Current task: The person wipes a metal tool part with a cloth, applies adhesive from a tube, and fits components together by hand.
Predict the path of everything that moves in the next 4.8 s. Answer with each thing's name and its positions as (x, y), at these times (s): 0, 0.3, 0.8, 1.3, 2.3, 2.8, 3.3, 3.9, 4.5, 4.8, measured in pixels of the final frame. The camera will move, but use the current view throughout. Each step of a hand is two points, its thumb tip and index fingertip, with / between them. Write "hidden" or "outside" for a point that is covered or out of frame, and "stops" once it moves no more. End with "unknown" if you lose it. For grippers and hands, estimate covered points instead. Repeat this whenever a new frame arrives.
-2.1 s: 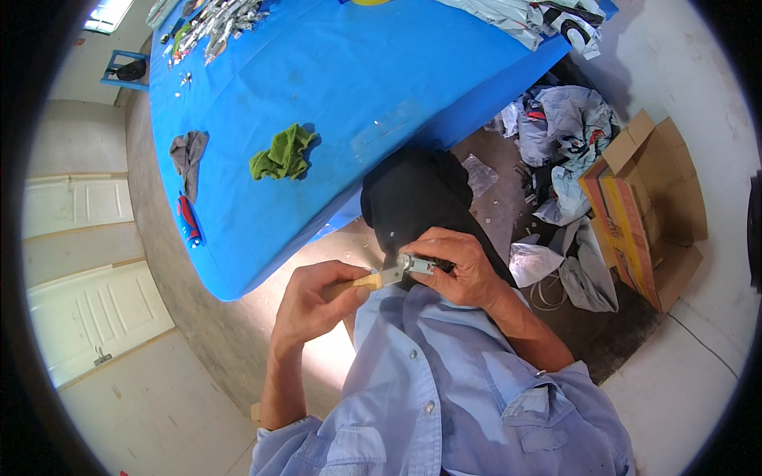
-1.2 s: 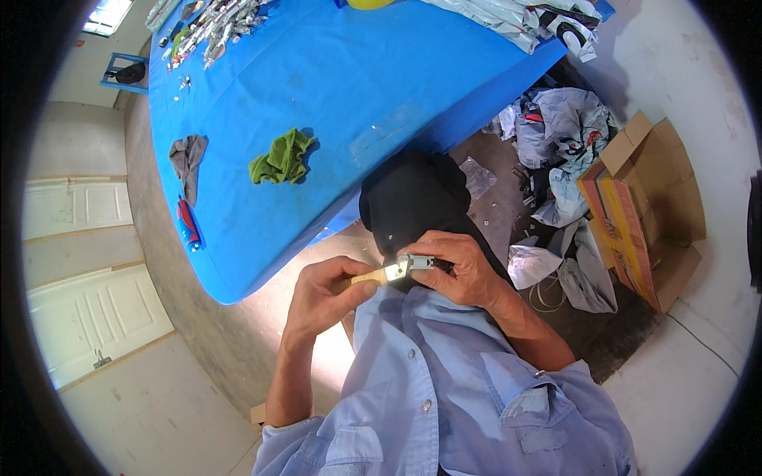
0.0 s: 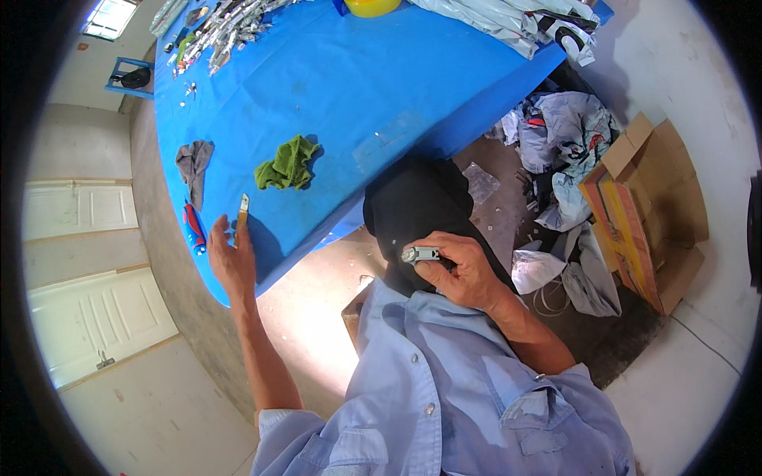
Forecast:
slim metal motor assembly: (426, 253) (423, 254) (416, 266) (406, 274) (428, 263) (431, 252) (401, 242) (383, 256) (377, 267) (377, 271)
left hand: (236, 225)/(224, 217) (346, 262)/(340, 250) (391, 272)/(390, 264) (376, 266)/(378, 266) (344, 268)/(350, 260) (365, 269)/(363, 268) (374, 284)/(342, 247) (381, 271)/(365, 248) (362, 261)/(365, 249) (343, 251)/(370, 256)
right hand: (419, 267)/(410, 251) (416, 267)/(411, 248) (410, 275)/(406, 255) (407, 275)/(402, 260) (420, 273)/(413, 254) (422, 267)/(415, 248) (396, 253)/(399, 234) (381, 269)/(378, 253) (377, 275)/(366, 275) (379, 284)/(367, 275)

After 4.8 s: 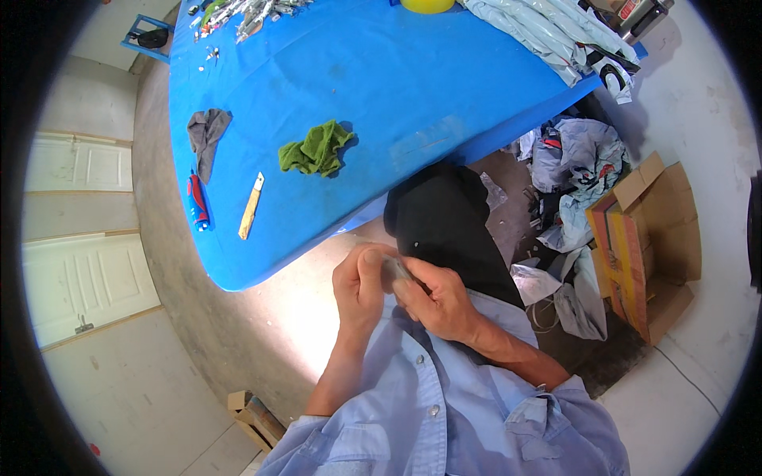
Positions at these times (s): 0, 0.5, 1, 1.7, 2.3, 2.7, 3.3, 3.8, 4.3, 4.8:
slim metal motor assembly: (399, 273) (398, 277) (398, 267) (391, 268) (397, 265) (395, 261) (406, 255) (408, 256) (416, 243) (416, 244)
left hand: (368, 248)/(391, 255) (370, 248)/(394, 266) (348, 238)/(384, 243) (364, 240)/(380, 249) (379, 237)/(382, 253) (378, 232)/(382, 252) (371, 246)/(383, 250) (367, 255)/(366, 250) (253, 214)/(247, 210) (247, 213)/(244, 210)
right hand: (400, 286)/(387, 274) (396, 295)/(391, 274) (394, 286)/(391, 252) (399, 281)/(393, 268) (402, 273)/(406, 287) (397, 268)/(396, 277) (414, 267)/(397, 264) (409, 267)/(399, 255) (416, 255)/(407, 249) (415, 256)/(406, 248)

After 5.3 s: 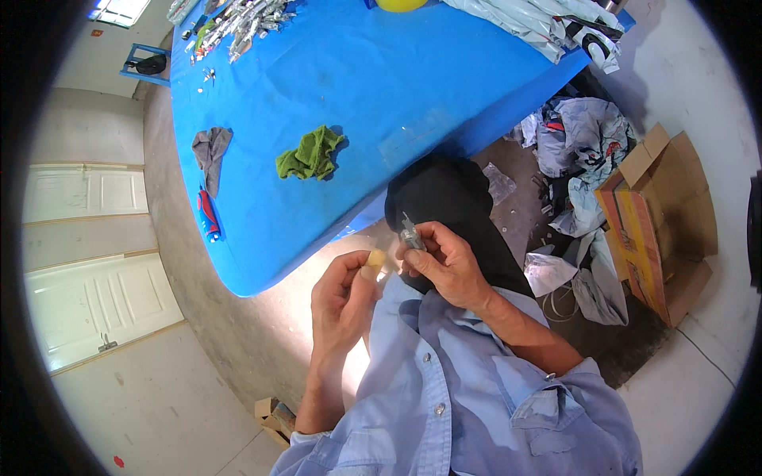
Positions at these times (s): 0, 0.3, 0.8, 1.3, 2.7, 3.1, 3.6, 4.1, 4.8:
small knife with yellow wooden handle: (373, 263) (372, 261) (377, 258) (383, 255) (355, 277) (367, 278) (373, 281) stops
slim metal motor assembly: (413, 240) (409, 241) (408, 242) (412, 239) (410, 253) (410, 262) (411, 267) (412, 270) (413, 273)
left hand: (367, 263)/(374, 258) (369, 260)/(376, 253) (373, 263)/(378, 254) (381, 264)/(383, 252) (359, 277)/(362, 271) (368, 285)/(368, 278) (372, 289)/(373, 282) stops
right hand: (410, 255)/(404, 240) (404, 258)/(402, 242) (401, 260)/(404, 239) (404, 261)/(407, 239) (414, 267)/(397, 251) (410, 277)/(395, 266) (410, 278)/(397, 273) (411, 281)/(400, 279) (411, 284)/(401, 284)

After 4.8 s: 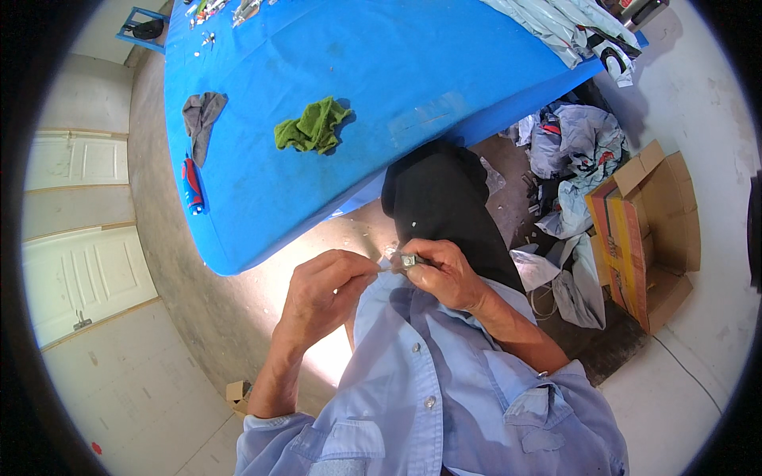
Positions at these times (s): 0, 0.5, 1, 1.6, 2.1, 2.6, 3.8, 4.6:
small knife with yellow wooden handle: (375, 271) (373, 271) (365, 273) (372, 266) (380, 261) (363, 264) (359, 262) (239, 187)
slim metal motor assembly: (411, 261) (411, 262) (412, 261) (410, 260) (409, 255) (407, 239) (407, 241) (582, 186)
left hand: (366, 275)/(369, 271) (369, 277)/(369, 270) (370, 275)/(369, 271) (372, 277)/(375, 270) (368, 275)/(375, 266) (365, 268)/(360, 259) (360, 264)/(359, 260) (238, 195)/(240, 189)
right hand: (409, 271)/(397, 271) (399, 278)/(399, 272) (398, 276)/(407, 274) (397, 276)/(399, 272) (391, 268)/(399, 265) (404, 253)/(398, 231) (400, 256)/(397, 234) (577, 193)/(577, 189)

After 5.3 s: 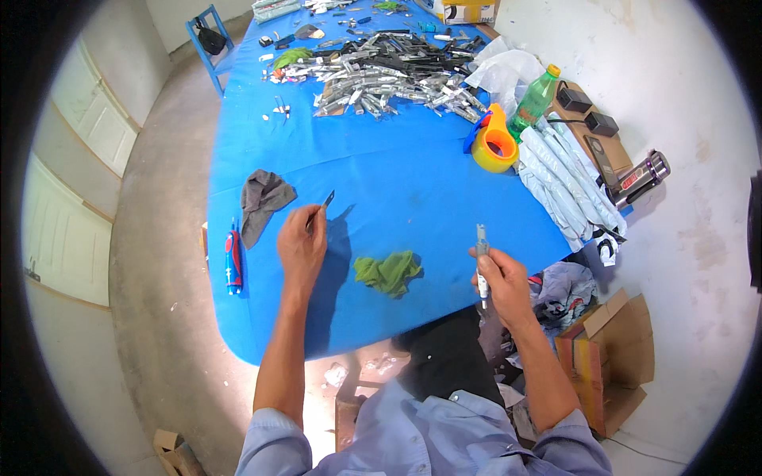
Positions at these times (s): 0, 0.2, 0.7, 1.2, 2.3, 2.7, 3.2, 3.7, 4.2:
small knife with yellow wooden handle: (319, 211) (311, 195) (278, 206) stops
slim metal motor assembly: (482, 264) (468, 246) (449, 230) (441, 236) (404, 255) (390, 240) (399, 249) stops
green cloth: (388, 273) (388, 273) (388, 273) (403, 267) (376, 223) (411, 250) (369, 223) (390, 234) (394, 234)
left hand: (319, 212)/(315, 211) (310, 199)/(307, 196) (331, 210)/(321, 193) (398, 275)/(401, 258) (375, 233)/(374, 223) (402, 271)/(409, 258) (364, 228)/(364, 219) (383, 252)/(389, 236) (387, 247)/(389, 234)
right hand: (480, 260)/(470, 255) (465, 241)/(462, 234) (450, 236)/(455, 223) (441, 244)/(443, 227) (412, 269)/(418, 259) stops

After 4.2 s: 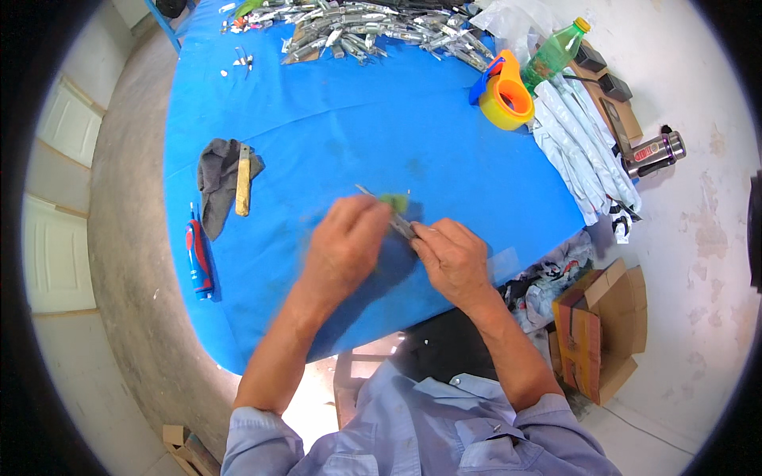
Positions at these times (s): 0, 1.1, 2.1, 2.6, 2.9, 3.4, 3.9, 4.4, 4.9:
slim metal motor assembly: (401, 225) (382, 205) (397, 217) (394, 202) (400, 220) (393, 220) (427, 256) (444, 267) (441, 269)
green cloth: (392, 207) (403, 219) (381, 201) (408, 213) (394, 203) (345, 203) (343, 243) (410, 324) (391, 299)
left hand: (383, 223)/(385, 208) (395, 241)/(402, 226) (373, 214)/(374, 201) (396, 229)/(399, 216) (381, 225)/(386, 210) (341, 188)/(339, 181) (344, 221)/(337, 213) (400, 309)/(400, 301) (447, 357)/(450, 349)
right hand: (417, 244)/(418, 231) (421, 244)/(420, 228) (423, 237)/(423, 231) (427, 234)/(424, 225) (422, 238)/(420, 227) (415, 233)/(410, 227) (445, 270)/(440, 273) (458, 283)/(453, 276) (455, 283)/(451, 276)

